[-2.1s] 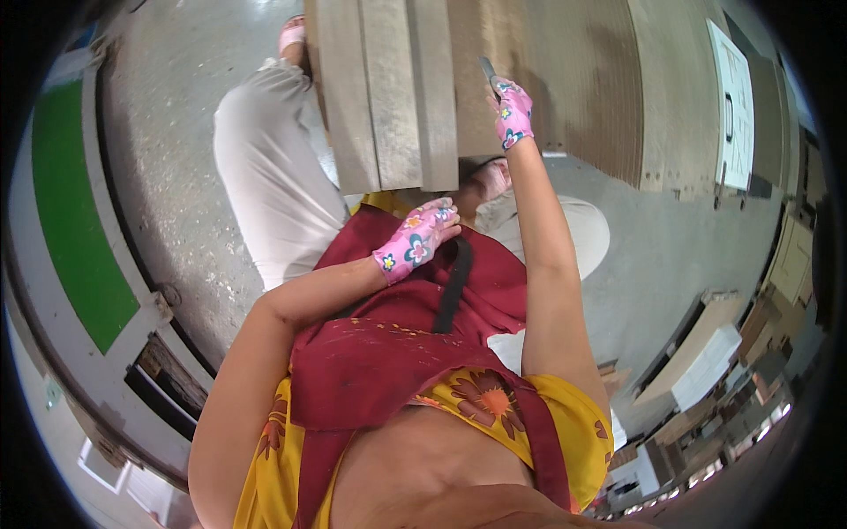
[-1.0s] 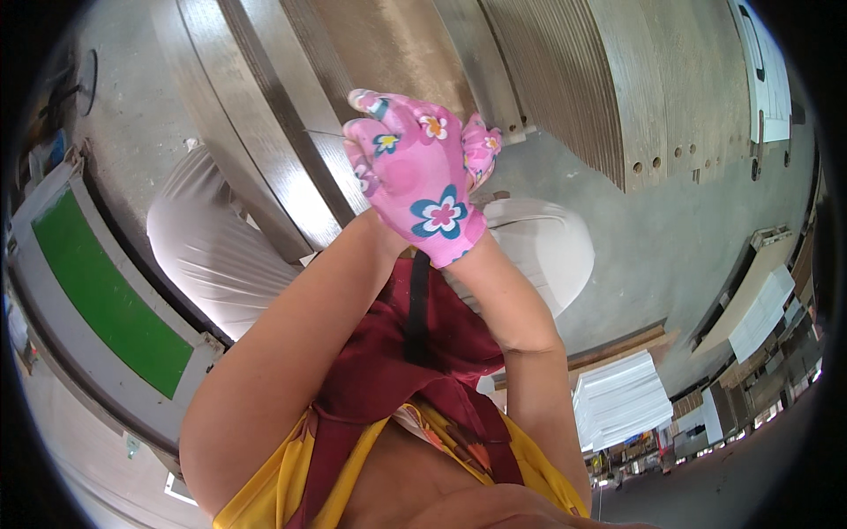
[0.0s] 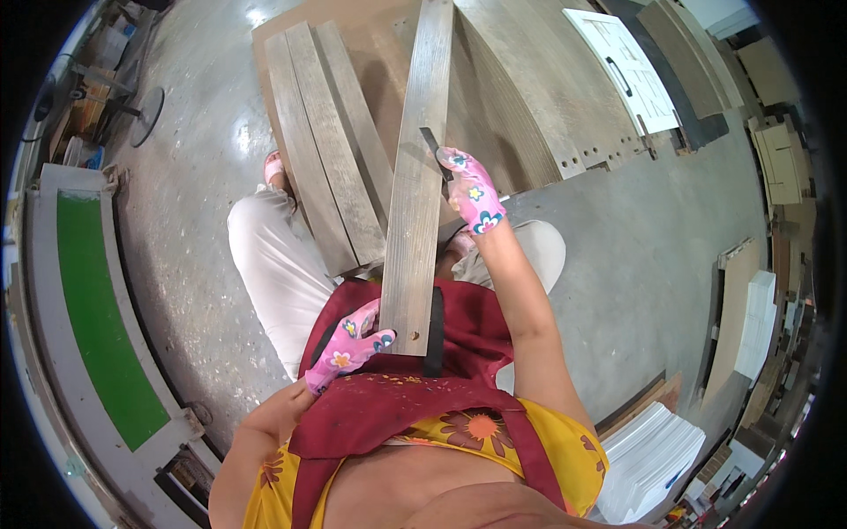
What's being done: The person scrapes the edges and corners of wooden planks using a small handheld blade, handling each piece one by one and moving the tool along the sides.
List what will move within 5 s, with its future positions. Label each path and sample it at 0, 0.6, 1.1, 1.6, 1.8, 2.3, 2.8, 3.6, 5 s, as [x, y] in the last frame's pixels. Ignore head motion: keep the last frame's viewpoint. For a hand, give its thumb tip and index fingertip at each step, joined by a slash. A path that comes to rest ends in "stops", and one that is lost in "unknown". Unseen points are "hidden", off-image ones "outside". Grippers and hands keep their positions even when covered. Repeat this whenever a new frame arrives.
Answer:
small metal scraper blade: [431, 142] [488, 174] [539, 114] hidden hidden hidden hidden [617, 110] hidden
long gray wooden plank with holes: [421, 152] [448, 179] [448, 180] [426, 198] [422, 187] [414, 175] [406, 170] [417, 166] [428, 185]
left hand: [394, 333]/[396, 300] [304, 250]/[363, 243] [300, 246]/[364, 236] [271, 335]/[282, 302] [235, 326]/[247, 312] [221, 310]/[227, 305] [215, 296]/[222, 289] [222, 294]/[222, 273] [241, 286]/[239, 264]
right hand: [446, 154]/[439, 155] [505, 200]/[499, 190] [529, 125]/[533, 122] [493, 131]/[493, 130] [573, 93]/[576, 93] [513, 99]/[517, 102] [500, 109]/[497, 108] [614, 120]/[616, 117] [597, 113]/[601, 111]

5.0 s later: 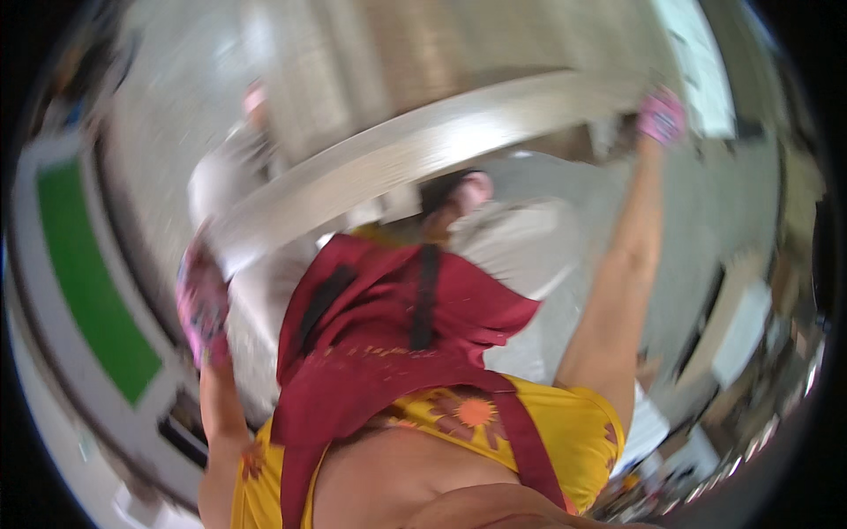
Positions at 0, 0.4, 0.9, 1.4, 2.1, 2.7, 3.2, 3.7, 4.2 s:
small metal scraper blade: hidden hidden hidden hidden [653, 90] [527, 120] outside [357, 47] [381, 85]
long gray wooden plank with holes: [430, 140] [334, 196] [327, 220] [355, 225] [447, 159] [401, 182] [357, 94] [362, 87] [373, 106]
left hand: [212, 265]/[208, 238] [175, 262]/[218, 238] [185, 269]/[240, 247] [219, 277]/[237, 252] [199, 292]/[204, 271] [230, 310]/[230, 286] [360, 294]/[354, 248] [407, 224]/[406, 216] [400, 217]/[405, 216]
right hand: [646, 88]/[650, 86] [481, 120]/[494, 110] [350, 213]/[355, 209] [464, 197]/[467, 192] [656, 103]/[660, 99] [524, 136]/[526, 121] [391, 1]/[389, 1] [370, 52]/[370, 46] [390, 90]/[392, 82]

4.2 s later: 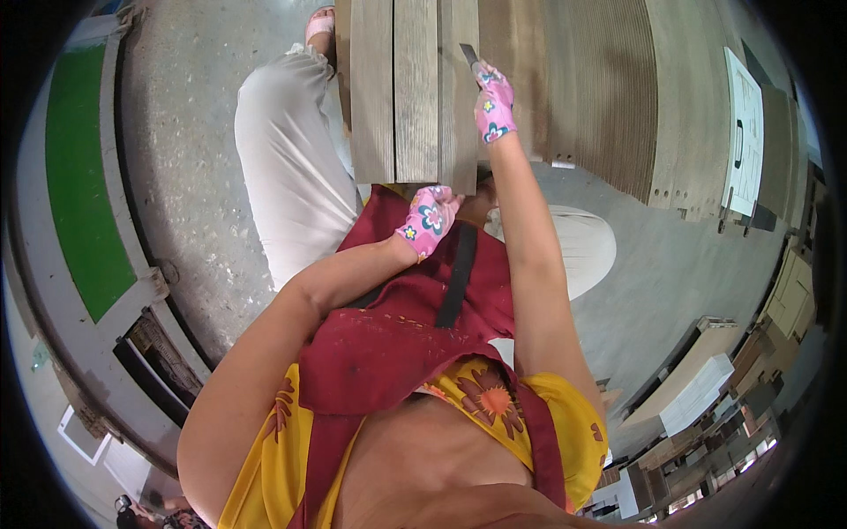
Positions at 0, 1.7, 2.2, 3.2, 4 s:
small metal scraper blade: [470, 56] [397, 122] [529, 128] [545, 158] [524, 152]
long gray wooden plank with holes: hidden hidden [565, 88] [565, 88] [556, 69]
left hand: [443, 189]/[448, 190] [364, 169]/[351, 154] [373, 135]/[346, 122] [380, 139]/[353, 122] [508, 127]/[502, 111]
right hand: [478, 64]/[480, 57] [413, 136]/[410, 132] [528, 138]/[526, 140] [551, 161]/[548, 166] [536, 145]/[534, 149]

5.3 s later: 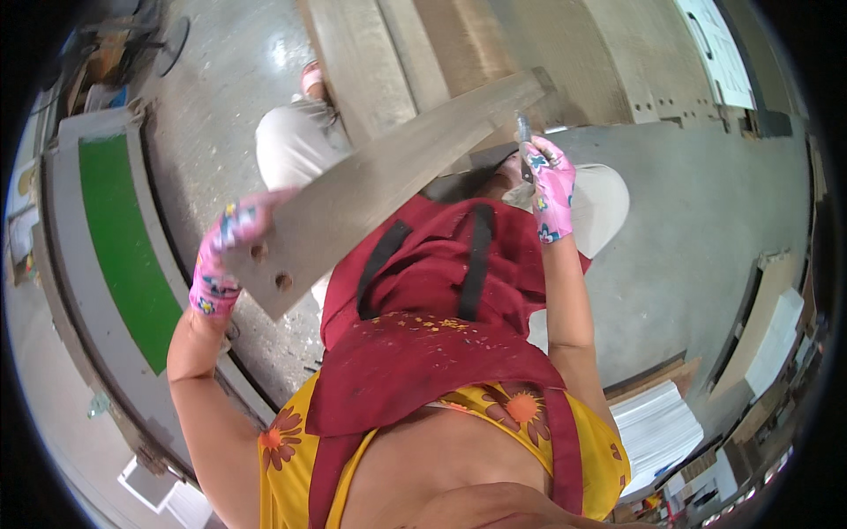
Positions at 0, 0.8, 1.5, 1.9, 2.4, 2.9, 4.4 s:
long gray wooden plank with holes: [404, 159] [344, 100] [388, 76] [368, 73] [360, 71] [355, 75] [356, 89]
left hand: [233, 249]/[275, 203] [185, 144]/[233, 111] [172, 105]/[184, 94] [161, 74]/[181, 56] [158, 80]/[185, 45] [153, 68]/[176, 43] [138, 110]/[151, 91]
right hand: [527, 145]/[527, 135] [463, 67]/[462, 55] [538, 75]/[538, 78] [435, 66]/[428, 53] [514, 66]/[512, 65] [539, 86]/[541, 86] [527, 78]/[525, 78]

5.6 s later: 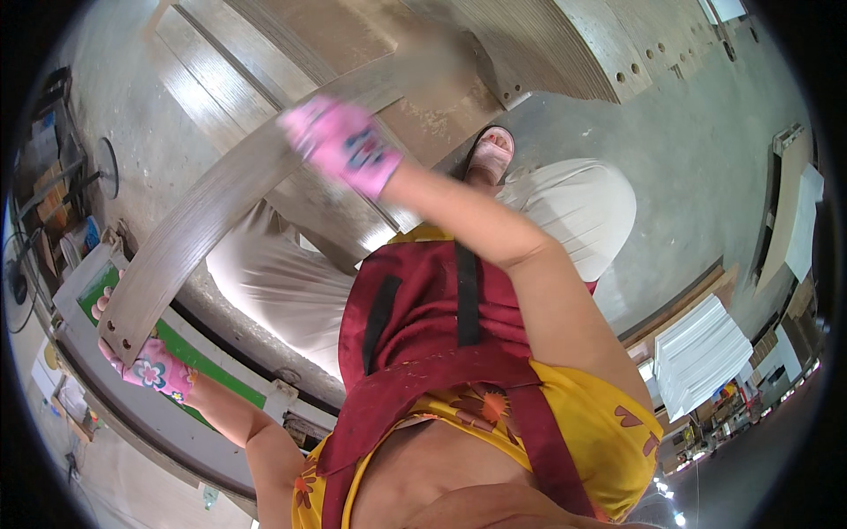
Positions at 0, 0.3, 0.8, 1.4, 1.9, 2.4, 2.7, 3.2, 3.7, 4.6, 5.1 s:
small metal scraper blade: hidden hidden hidden [355, 82] [291, 130] [482, 109] [403, 132] [257, 253] [160, 375] [301, 122] [443, 41]
long gray wooden plank with holes: [258, 161] [259, 159] [209, 228] [199, 324] [201, 362] [220, 381] [205, 333] [202, 332] [195, 337] [255, 220] [270, 190]
left hand: [110, 336]/[101, 303] [108, 334]/[99, 291] [109, 365]/[90, 304] [134, 403]/[106, 351] [145, 435]/[115, 361] [177, 487]/[140, 450] [146, 424]/[121, 416] [169, 458]/[135, 422] [175, 463]/[142, 424] [164, 428]/[149, 402] [152, 417]/[157, 415]
right hand: [313, 130]/[306, 129] [391, 68]/[390, 69] [235, 206]/[219, 194] [350, 92]/[348, 74] [319, 152]/[310, 130] [489, 126]/[489, 109] [413, 149]/[411, 126] [193, 298]/[179, 280] [200, 358]/[174, 362] [317, 143]/[310, 128] [449, 53]/[448, 52]

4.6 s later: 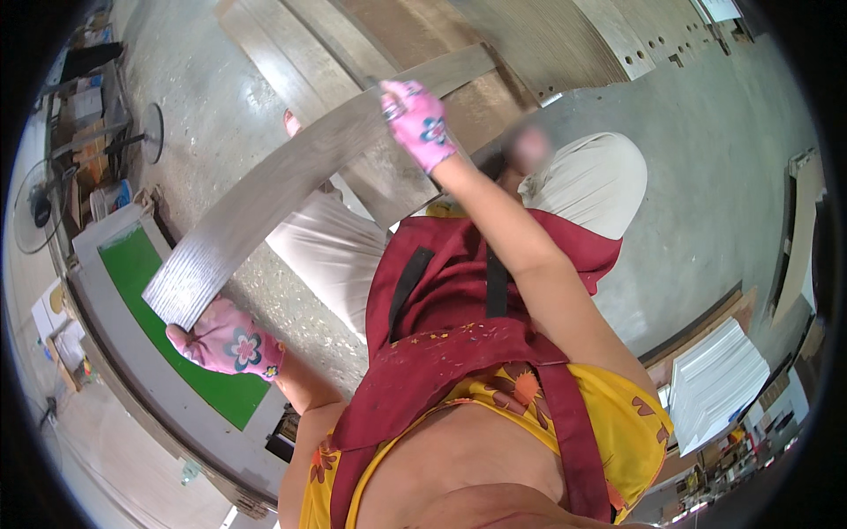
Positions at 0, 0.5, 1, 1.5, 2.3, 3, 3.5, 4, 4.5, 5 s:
small metal scraper blade: [375, 83] [487, 51] [481, 53] [475, 55] [466, 61] [458, 66] [449, 92] [438, 131] [349, 91] [362, 58]
long gray wooden plank with holes: [324, 148] [332, 143] [330, 138] [318, 149] [313, 145] [296, 145] [293, 154] [355, 246] [334, 175] [359, 87]
left hand: [170, 331]/[164, 301] [160, 325]/[167, 322] [152, 320]/[153, 305] [152, 326]/[153, 293] [150, 327]/[151, 287] [131, 321]/[115, 290] [139, 326]/[114, 285] [273, 448]/[215, 397] [322, 363]/[311, 348] [418, 211]/[411, 187]
right hand: [386, 102]/[380, 90] [491, 62]/[491, 61] [352, 120]/[341, 108] [471, 63]/[472, 59] [370, 96]/[365, 87] [460, 74]/[461, 67] [391, 149]/[384, 129] [445, 141]/[436, 136] [368, 93]/[362, 89] [374, 60]/[371, 59]

